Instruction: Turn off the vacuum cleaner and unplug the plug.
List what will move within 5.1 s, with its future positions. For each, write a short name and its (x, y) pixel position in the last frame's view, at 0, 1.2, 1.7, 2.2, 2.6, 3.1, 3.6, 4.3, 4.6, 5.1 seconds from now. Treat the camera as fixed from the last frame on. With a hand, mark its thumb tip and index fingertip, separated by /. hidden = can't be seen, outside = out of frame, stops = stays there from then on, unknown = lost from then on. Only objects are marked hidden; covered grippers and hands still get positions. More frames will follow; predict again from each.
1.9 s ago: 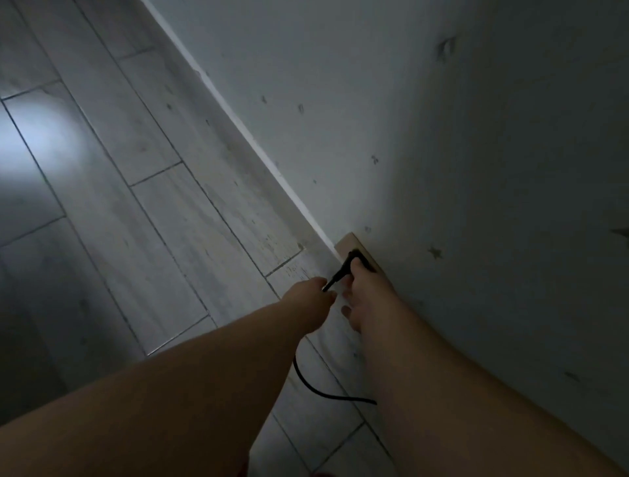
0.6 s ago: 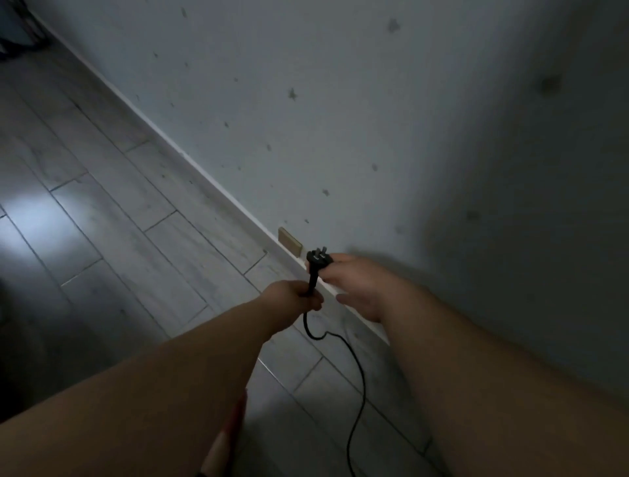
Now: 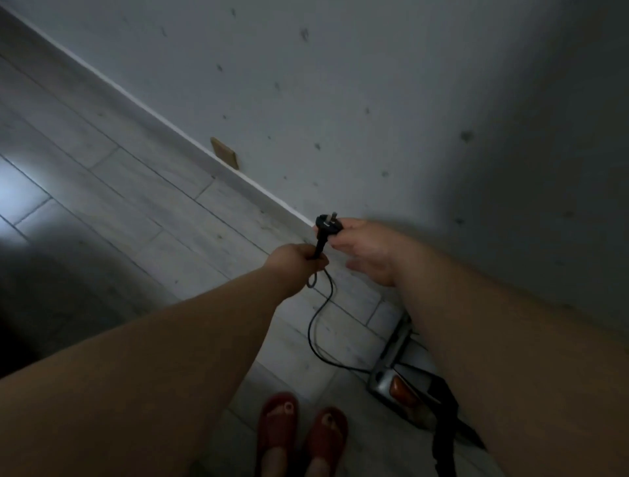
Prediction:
black power plug with cord: (328, 225) (385, 379) (359, 419) (375, 429) (371, 430) (374, 423) (374, 427) (412, 379) stops
left hand: (326, 260)/(324, 257) (348, 376)/(346, 367) (332, 409)/(335, 401) (353, 420)/(354, 413) (342, 422)/(343, 417) (338, 419)/(342, 413) (361, 402)/(353, 396) (376, 420)/(364, 398) (383, 423)/(375, 404) (384, 416)/(378, 399)
right hand: (329, 244)/(317, 229) (428, 358)/(412, 333) (421, 416)/(405, 378) (421, 427)/(405, 393) (419, 430)/(403, 396) (417, 432)/(402, 396) (420, 434)/(401, 396) (419, 432)/(402, 395) (415, 435)/(401, 397) (413, 428)/(396, 394)

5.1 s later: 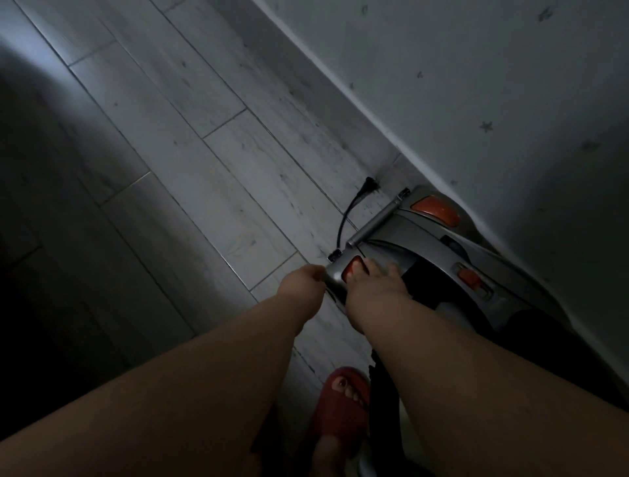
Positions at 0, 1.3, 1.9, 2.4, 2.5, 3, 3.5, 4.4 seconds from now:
black power plug with cord: (369, 186) (355, 173) (330, 176) (300, 183) (295, 174) (237, 136) (238, 121) (231, 179)
left hand: (318, 281)/(320, 265) (313, 229)/(311, 222) (297, 235)/(293, 228) (283, 230)/(280, 225) (281, 224)/(277, 223) (252, 163)/(253, 164) (269, 186)/(276, 179) (283, 232)/(284, 216)
right hand: (358, 309)/(349, 268) (327, 219)/(331, 224) (319, 230)/(327, 228) (310, 236)/(312, 237) (292, 232)/(297, 236) (262, 182)/(260, 188) (338, 226)/(324, 210) (356, 298)/(346, 260)

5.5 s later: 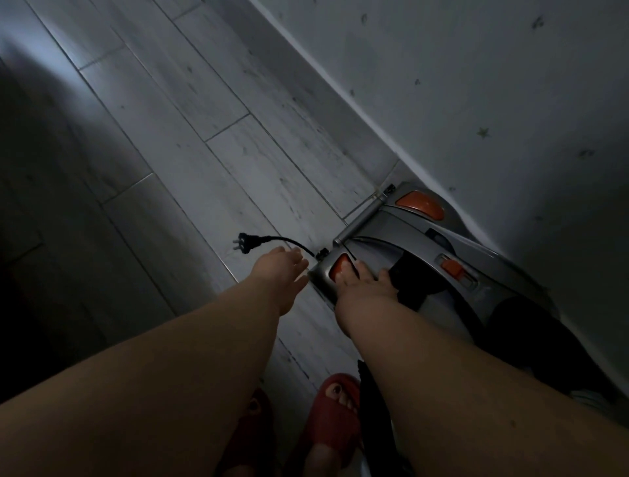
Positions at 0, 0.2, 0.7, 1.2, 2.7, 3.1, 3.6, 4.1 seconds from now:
grey and orange canister vacuum cleaner: (442, 281) (442, 281) (442, 281) (442, 281) (324, 149) outside outside outside
left hand: (311, 258)/(300, 249) (306, 264)/(305, 255) (317, 266)/(311, 253) (371, 269)/(367, 258) outside unknown
right hand: (349, 307)/(339, 268) (354, 309)/(341, 268) (352, 311)/(338, 267) (418, 279)/(418, 229) outside unknown

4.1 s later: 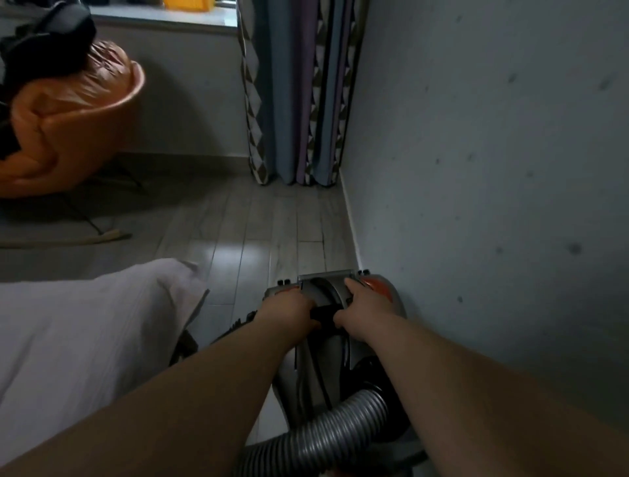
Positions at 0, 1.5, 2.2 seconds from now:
grey and orange canister vacuum cleaner: (334, 356) (317, 178) (314, 191)
left hand: (321, 322)/(313, 314) (308, 178)/(312, 178) (304, 190)/(310, 189)
right hand: (333, 317)/(347, 274) (319, 176)/(324, 168) (316, 191)/(323, 183)

